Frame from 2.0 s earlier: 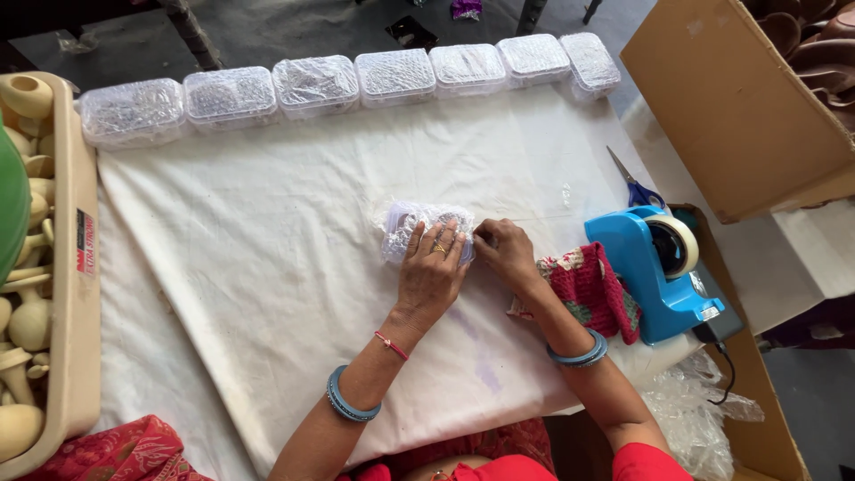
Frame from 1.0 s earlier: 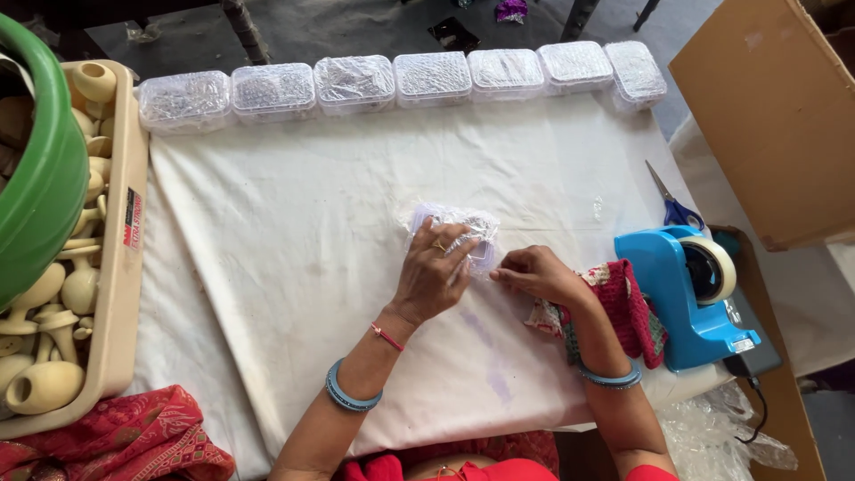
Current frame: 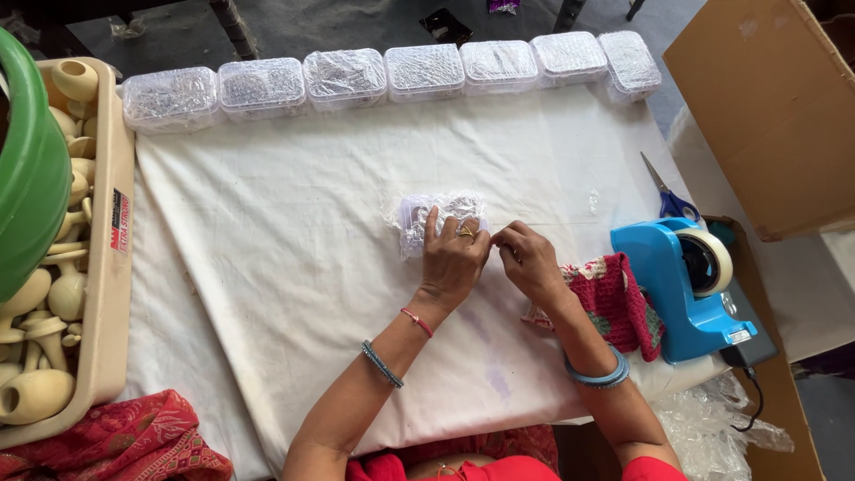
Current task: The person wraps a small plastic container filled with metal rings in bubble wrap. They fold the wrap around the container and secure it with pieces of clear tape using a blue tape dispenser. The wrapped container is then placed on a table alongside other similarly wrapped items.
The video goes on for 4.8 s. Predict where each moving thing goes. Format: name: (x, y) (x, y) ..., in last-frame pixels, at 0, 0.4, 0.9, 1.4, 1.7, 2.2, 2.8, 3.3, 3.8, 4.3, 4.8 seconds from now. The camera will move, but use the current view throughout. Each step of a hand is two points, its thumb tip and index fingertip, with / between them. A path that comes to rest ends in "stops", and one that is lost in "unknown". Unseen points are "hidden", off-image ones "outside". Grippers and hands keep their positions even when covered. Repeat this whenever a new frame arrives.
right hand: (503, 245)/(495, 240) (540, 241)/(539, 234) (780, 326)/(782, 321) (769, 307)/(751, 306) (781, 311)/(753, 311) (757, 314)/(748, 312) (752, 354)/(741, 354) (701, 332)/(694, 331) (509, 231)/(513, 234) (506, 233)/(511, 226) (501, 228)/(488, 219)

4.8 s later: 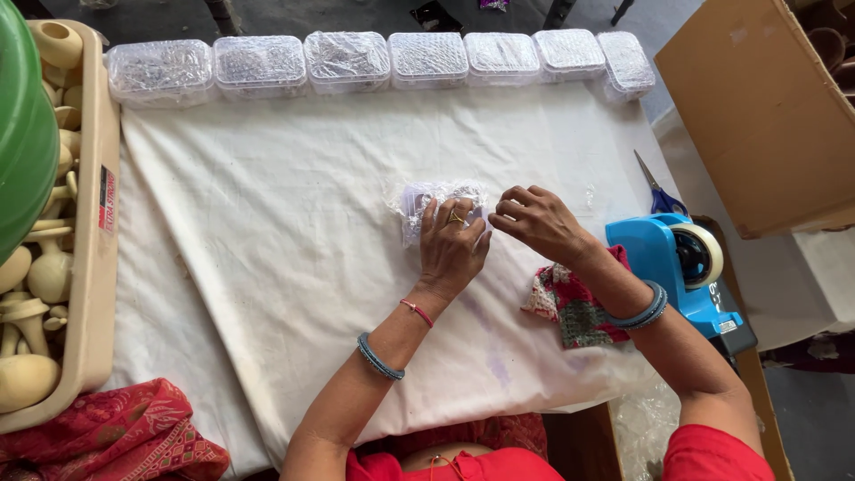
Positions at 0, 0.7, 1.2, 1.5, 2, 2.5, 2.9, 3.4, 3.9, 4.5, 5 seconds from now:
small bubble-wrapped plastic container: (445, 214) (444, 214) (444, 214) (444, 213) (442, 214) (443, 213) (446, 211) (453, 211) (466, 210) (472, 205) (492, 205)
left hand: (489, 232)/(479, 227) (489, 233)/(476, 223) (488, 234)/(476, 224) (486, 233)/(477, 225) (487, 233)/(477, 225) (485, 230)/(477, 222) (492, 237)/(477, 214) (396, 190)/(396, 180) (421, 223)/(409, 198) (432, 217)/(433, 198) (475, 236)/(477, 219)
right hand: (502, 224)/(491, 215) (506, 212)/(507, 207) (496, 216)/(500, 215) (497, 209)/(498, 215) (490, 210)/(491, 212) (494, 213)/(487, 200) (521, 199)/(514, 193) (484, 229)/(509, 179) (470, 243)/(485, 219) (457, 243)/(466, 238) (497, 238)/(505, 230)

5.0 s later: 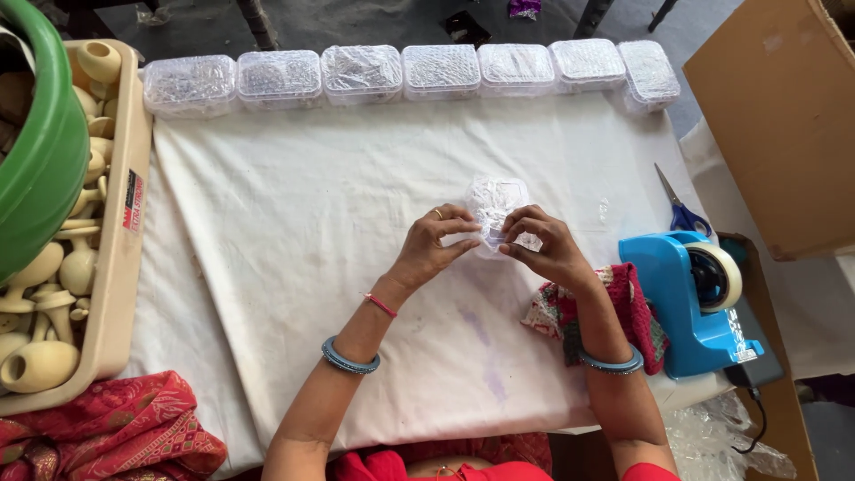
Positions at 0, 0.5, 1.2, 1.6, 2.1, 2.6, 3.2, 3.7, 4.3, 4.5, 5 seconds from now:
left hand: (478, 246)/(481, 229) (493, 249)/(489, 244) (477, 257)/(478, 249) (485, 245)/(486, 242) (486, 242)/(471, 220) (484, 242)/(481, 237) (508, 249)/(497, 245) (509, 240)/(498, 242) (509, 242)/(498, 238) stops
right hand: (500, 249)/(508, 241) (494, 268)/(499, 245) (491, 252)/(502, 247) (496, 248)/(502, 240) (515, 258)/(524, 237) (516, 274)/(522, 250) (519, 246)/(522, 235) (521, 228)/(534, 210) (772, 330)/(774, 328) (793, 349)/(795, 344) (641, 304)/(641, 289)

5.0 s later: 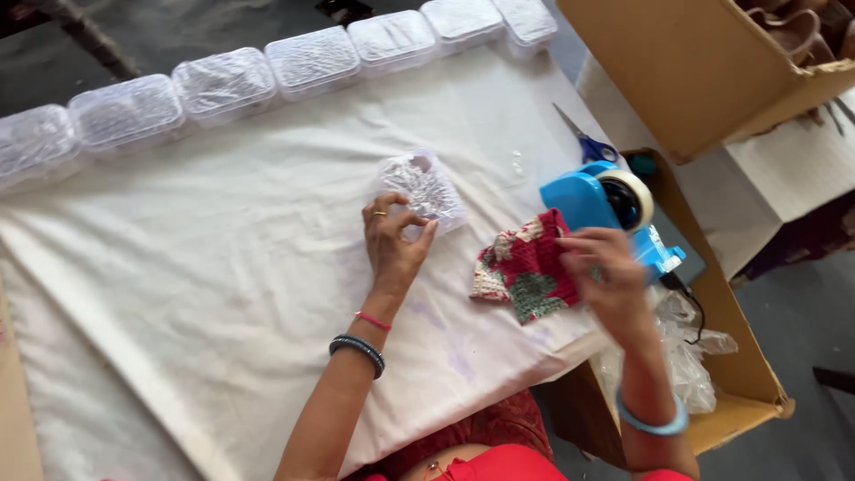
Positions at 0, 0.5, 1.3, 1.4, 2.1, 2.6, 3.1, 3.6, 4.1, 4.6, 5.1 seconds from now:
left hand: (434, 225)/(423, 225) (436, 224)/(425, 228) (436, 224)/(426, 226) (437, 223)/(427, 224) (413, 243)/(409, 240) (430, 244)/(418, 226) (426, 236)/(417, 238) stops
right hand: (570, 256)/(566, 242) (452, 237)/(448, 210) (567, 251)/(568, 234) (485, 252)/(493, 212) (433, 226)/(441, 216) (434, 223)/(443, 216) (575, 232)/(580, 224) (685, 254)/(682, 246) (670, 255)/(669, 255) (682, 263)/(689, 258) (677, 278)/(693, 273)

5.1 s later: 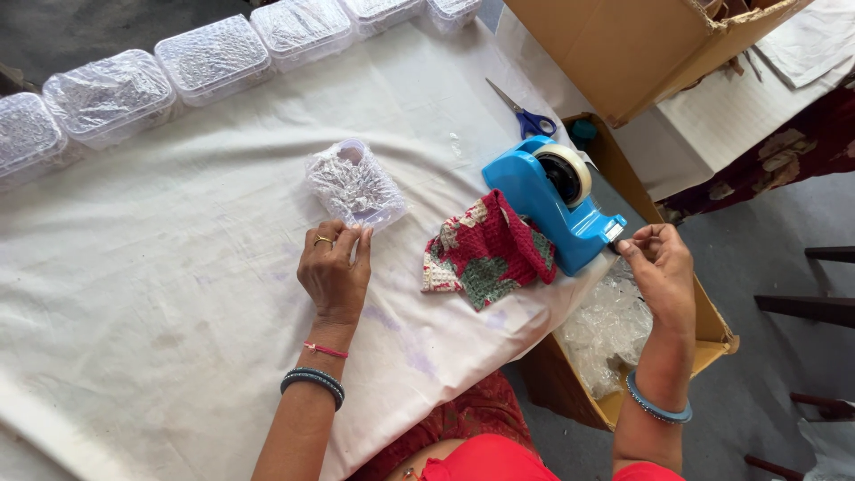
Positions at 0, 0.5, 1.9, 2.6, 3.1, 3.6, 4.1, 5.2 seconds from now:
small bubble-wrapped plastic container: (357, 186) (351, 189) (340, 182) (351, 187) (349, 182) (347, 182) (342, 180) (340, 180)
left hand: (368, 229)/(359, 233) (368, 229)/(359, 234) (372, 224)/(329, 202) (374, 224)/(328, 202) (373, 225)/(328, 203) (344, 226)/(338, 232) (347, 222)/(342, 223) (349, 227)/(341, 226)
right hand: (620, 242)/(634, 235) (571, 235)/(582, 218) (353, 219)/(347, 200) (365, 154)/(369, 117) (363, 217)/(363, 207) (361, 211)/(363, 206) (354, 212)/(353, 205) (351, 212)/(360, 194)

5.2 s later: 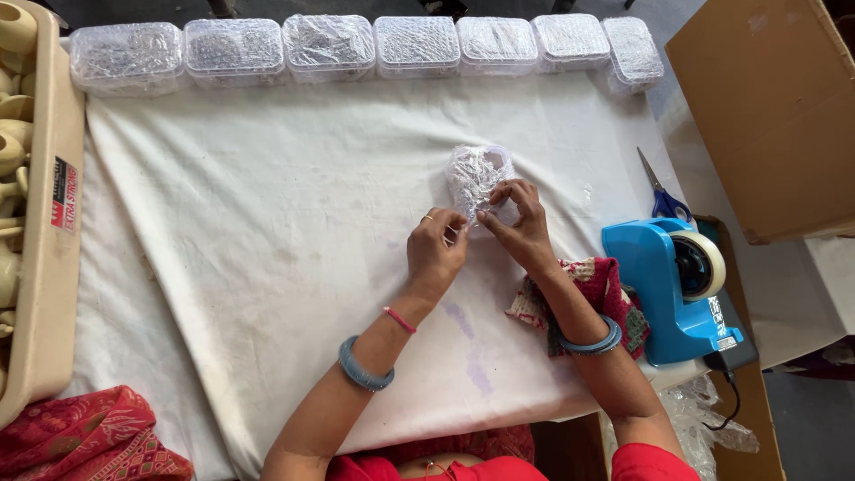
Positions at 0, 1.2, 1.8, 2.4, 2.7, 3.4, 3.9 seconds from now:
left hand: (471, 230)/(465, 225) (462, 240)/(479, 223) (461, 240)/(478, 224) (459, 239)/(478, 223) (463, 241)/(478, 223) (470, 236)/(480, 218) (467, 240)/(479, 216)
right hand: (477, 217)/(492, 205) (765, 331)/(765, 322) (748, 333)/(745, 333) (744, 364)/(755, 353) (771, 364)/(781, 358) (485, 213)/(486, 206) (482, 209)/(491, 206)

